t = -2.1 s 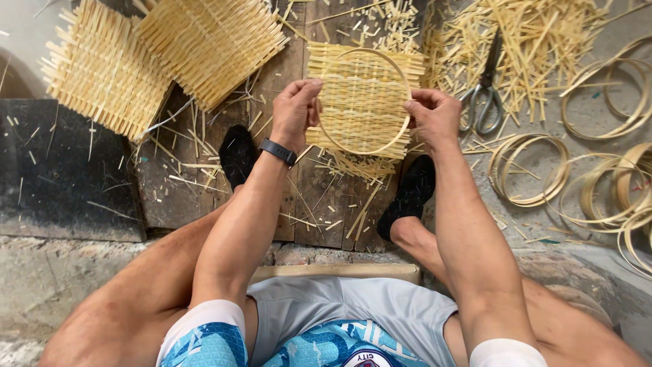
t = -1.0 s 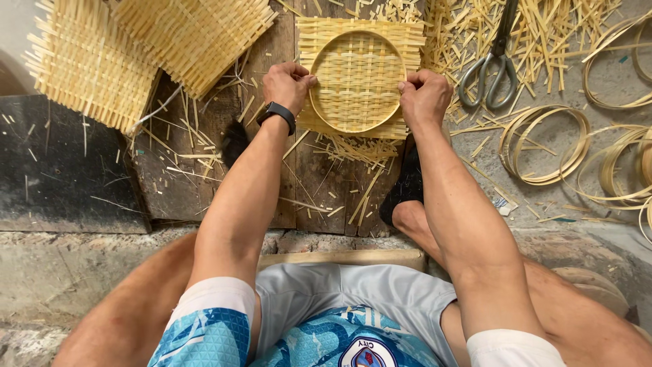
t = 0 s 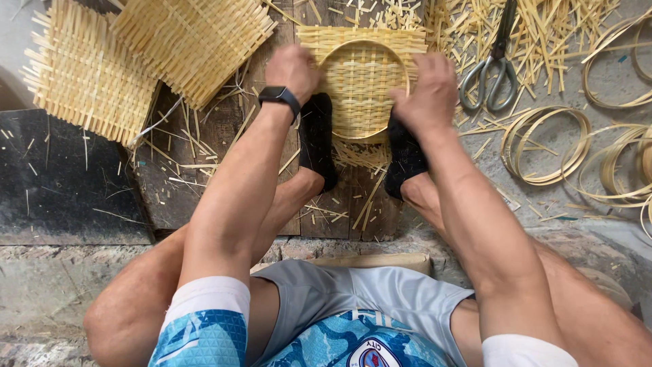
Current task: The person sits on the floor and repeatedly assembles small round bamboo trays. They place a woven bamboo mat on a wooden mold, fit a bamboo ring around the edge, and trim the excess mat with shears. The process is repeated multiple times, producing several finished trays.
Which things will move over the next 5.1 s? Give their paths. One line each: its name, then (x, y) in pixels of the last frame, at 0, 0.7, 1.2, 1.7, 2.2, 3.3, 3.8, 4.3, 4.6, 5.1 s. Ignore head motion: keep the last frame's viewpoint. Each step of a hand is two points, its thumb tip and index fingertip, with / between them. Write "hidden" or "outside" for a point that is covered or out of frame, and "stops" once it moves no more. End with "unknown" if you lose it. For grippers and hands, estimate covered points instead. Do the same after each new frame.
woven bamboo mat: (361, 84) (375, 78) (367, 85) (369, 93) (363, 118) (372, 109) (380, 108) (393, 113) (396, 113) (394, 106)
bamboo ring: (362, 90) (367, 86) (366, 88) (371, 93) (363, 124) (371, 110) (380, 108) (393, 113) (395, 114) (393, 107)
round wooden mold: hidden hidden hidden hidden hidden hidden (378, 107) (390, 113) (394, 114) (390, 108)
large metal shears: (496, 57) (496, 57) (496, 57) (496, 57) (496, 57) (496, 57) (496, 57) (496, 57) (496, 57) (488, 109)
left hand: (321, 71)/(312, 63) (367, 34)/(366, 34) (366, 37)/(359, 26) (328, 68)/(325, 69) (385, 188)/(411, 173) (316, 82)/(317, 93) (320, 103)/(316, 102) (328, 107)/(315, 96) (384, 125)/(356, 97) (400, 142)/(406, 86)
right hand: (391, 97)/(411, 68) (361, 92)/(358, 67) (384, 33)/(376, 42) (328, 51)/(351, 53) (444, 64)/(450, 56) (405, 121)/(410, 114) (418, 109)/(438, 90) (369, 135)/(386, 85) (435, 93)/(447, 81) (471, 142)/(482, 131)

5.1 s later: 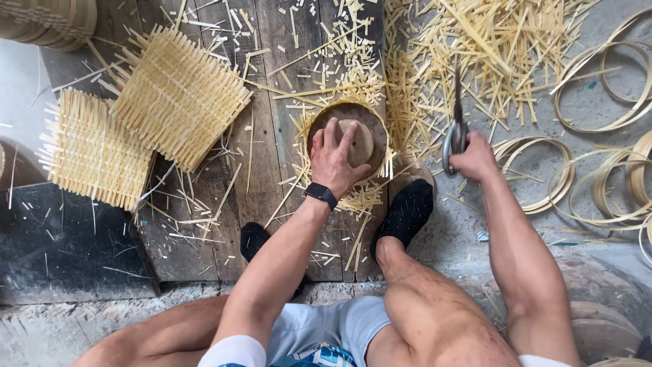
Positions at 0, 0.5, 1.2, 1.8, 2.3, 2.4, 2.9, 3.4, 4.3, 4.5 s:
large metal shears: (457, 124) (404, 136) (399, 127) (396, 125) (404, 128) (405, 129) (394, 123) (388, 125) (390, 125) (402, 122)
left hand: (364, 170)/(356, 120) (357, 175)/(361, 128) (362, 168)/(340, 120) (341, 176)/(357, 129) (351, 179)/(348, 124) (347, 180)/(351, 126) (356, 170)/(336, 121) (343, 178)/(355, 128) (355, 176)/(361, 131) (346, 176)/(363, 138)
right hand: (447, 158)/(457, 145) (417, 147)/(434, 145) (415, 143)/(431, 126) (416, 133)/(429, 133) (423, 133)/(438, 135) (417, 139)/(438, 130) (411, 135)/(430, 127) (403, 137)/(425, 126) (409, 138)/(423, 126) (424, 135)/(439, 135)

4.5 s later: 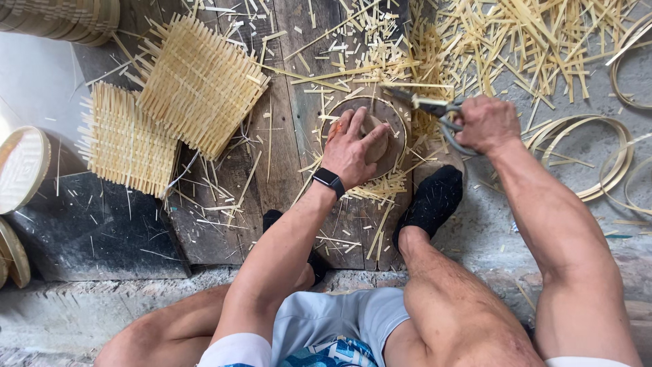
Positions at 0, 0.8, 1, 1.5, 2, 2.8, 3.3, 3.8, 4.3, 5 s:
woven bamboo mat: hidden hidden hidden hidden hidden hidden hidden (378, 126) (353, 134) outside
bamboo ring: (364, 139) (368, 137) (369, 139) (373, 137) (377, 142) (383, 127) (379, 126) (380, 124) (353, 134) outside
round wooden mold: (365, 139) (367, 138) (369, 139) (370, 141) (370, 143) (378, 126) (380, 124) (381, 135) (433, 146) (374, 126)
large metal shears: (432, 106) (424, 121) (422, 115) (487, 74) stops
left hand: (369, 165)/(387, 126) (387, 153)/(357, 113) (386, 153)/(358, 113) (369, 102)/(367, 94) (368, 101)/(364, 98) (344, 141)/(346, 148) (359, 156)/(361, 158) (359, 138)/(362, 134) (314, 125)/(317, 135) (333, 118)/(334, 110)
right hand: (456, 119)/(473, 120) (438, 141)/(464, 123) (442, 124)/(464, 123) (411, 135)/(419, 123) (407, 132)/(412, 126) (413, 142)/(409, 140) (404, 146)/(421, 134) (389, 143)/(382, 144) (460, 144)/(434, 145) (394, 138)/(395, 132)

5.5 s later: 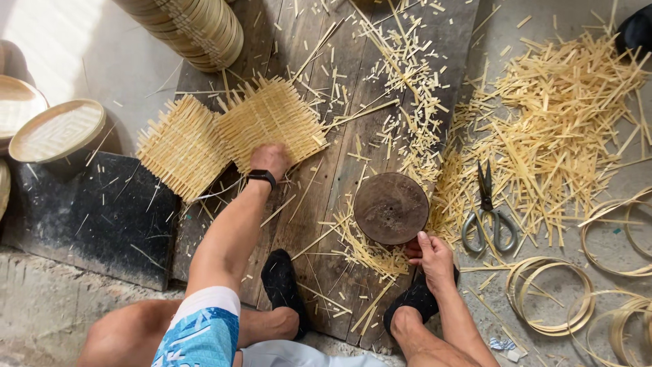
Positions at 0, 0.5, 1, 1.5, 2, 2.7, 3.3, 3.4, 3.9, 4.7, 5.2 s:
woven bamboo mat: (271, 126) (274, 120) (405, 205) (397, 201) (403, 199) stops
bamboo ring: hidden hidden hidden hidden (578, 287) (625, 221) (411, 355) (415, 365) (426, 226) (399, 254) (400, 200)
left hand: (285, 159)/(283, 153) (275, 155)/(272, 157) (362, 234)/(385, 225) (360, 197)/(355, 191) (356, 178)/(340, 166) (384, 193)/(383, 176) (404, 219)/(434, 280) (409, 225)/(414, 283) (350, 187)/(366, 204) (376, 190)/(358, 203) (366, 181)/(364, 180)
right hand: (421, 233)/(415, 240) (425, 235)/(418, 241) (440, 218)/(433, 213) (424, 211)/(432, 212) (544, 262)/(556, 269) (623, 261)/(625, 257) (401, 300)/(407, 297) (404, 288)/(409, 287) (518, 240)/(479, 233) (463, 220)/(467, 258) (439, 208)/(447, 203)

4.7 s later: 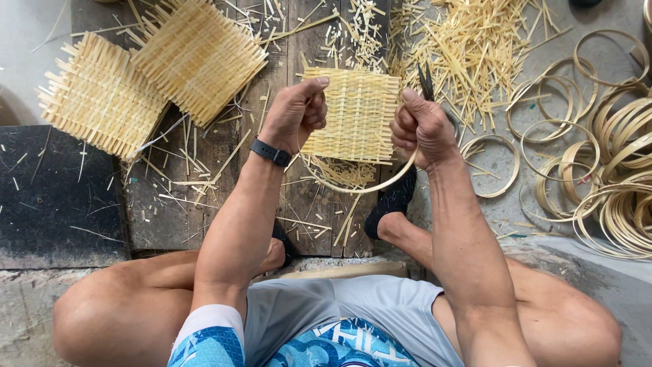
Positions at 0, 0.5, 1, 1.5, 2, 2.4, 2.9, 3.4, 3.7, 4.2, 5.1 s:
bamboo ring: (359, 141) (344, 114) (344, 114) (345, 114) (347, 116) (352, 116) (350, 117) (350, 114) (354, 113) (346, 120) (342, 126)
left hand: (324, 81)/(309, 101) (308, 103)/(305, 103) (309, 111)/(304, 110) (310, 111)/(306, 110) (313, 114)/(307, 112) (347, 79)/(344, 70) (350, 76)/(349, 76) (351, 75)/(347, 76) (351, 74)/(349, 76) (345, 82)/(342, 84) (312, 105)/(309, 112)
right hand: (409, 90)/(418, 125) (381, 113)/(386, 108) (380, 116)/(383, 112) (380, 117)/(383, 114) (383, 120)/(386, 116) (360, 143)/(369, 160) (346, 154)/(345, 149) (329, 150)/(329, 109) (332, 142)/(330, 108) (356, 79)/(356, 87) (322, 85)/(339, 93)

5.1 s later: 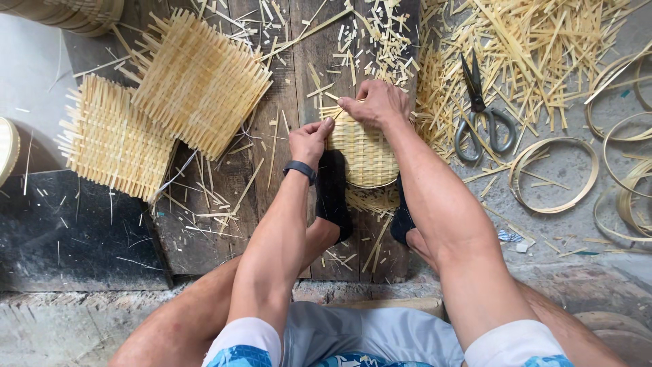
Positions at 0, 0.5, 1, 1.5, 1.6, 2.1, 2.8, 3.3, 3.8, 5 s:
round wooden mold: hidden hidden (363, 151) (367, 151) (365, 153) (379, 152) (378, 146) (381, 147) (381, 148) (373, 149)
large metal shears: (479, 107) (479, 107) (479, 107) (479, 107) (479, 107) (477, 113) (440, 146) (431, 130) (425, 128) (434, 132)
woven bamboo mat: (365, 145) (372, 141) (363, 151) (367, 150) (365, 153) (377, 152) (377, 146) (379, 147) (379, 148) (370, 149)
bamboo ring: (367, 145) (373, 141) (363, 152) (367, 151) (365, 153) (377, 152) (377, 146) (380, 147) (380, 148) (372, 149)
left hand: (330, 120)/(329, 125) (350, 130)/(337, 112) (346, 191)/(353, 184) (300, 157)/(298, 150) (297, 153)/(295, 146) (393, 182)/(375, 133) (407, 160)/(365, 121) (401, 170)/(375, 120) (383, 181)/(396, 126) (392, 178)/(373, 123)
right hand: (338, 103)/(361, 108) (541, 136)/(551, 132) (418, 180)/(428, 157) (354, 171)/(352, 136) (354, 172)/(351, 139) (474, 147)/(502, 131) (435, 162)/(467, 150) (438, 144)/(461, 136) (443, 141)/(457, 135) (444, 146)/(464, 132)

